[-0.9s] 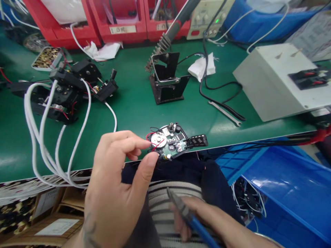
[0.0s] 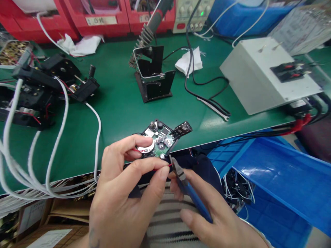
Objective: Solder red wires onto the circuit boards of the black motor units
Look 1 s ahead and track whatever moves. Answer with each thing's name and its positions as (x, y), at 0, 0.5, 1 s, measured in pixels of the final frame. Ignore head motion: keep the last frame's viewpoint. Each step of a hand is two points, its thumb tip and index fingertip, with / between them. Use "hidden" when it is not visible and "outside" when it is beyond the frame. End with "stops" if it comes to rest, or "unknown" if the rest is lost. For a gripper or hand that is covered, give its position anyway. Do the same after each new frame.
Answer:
right hand: (178, 209)/(170, 170) (178, 202)/(171, 177) (179, 194)/(171, 181)

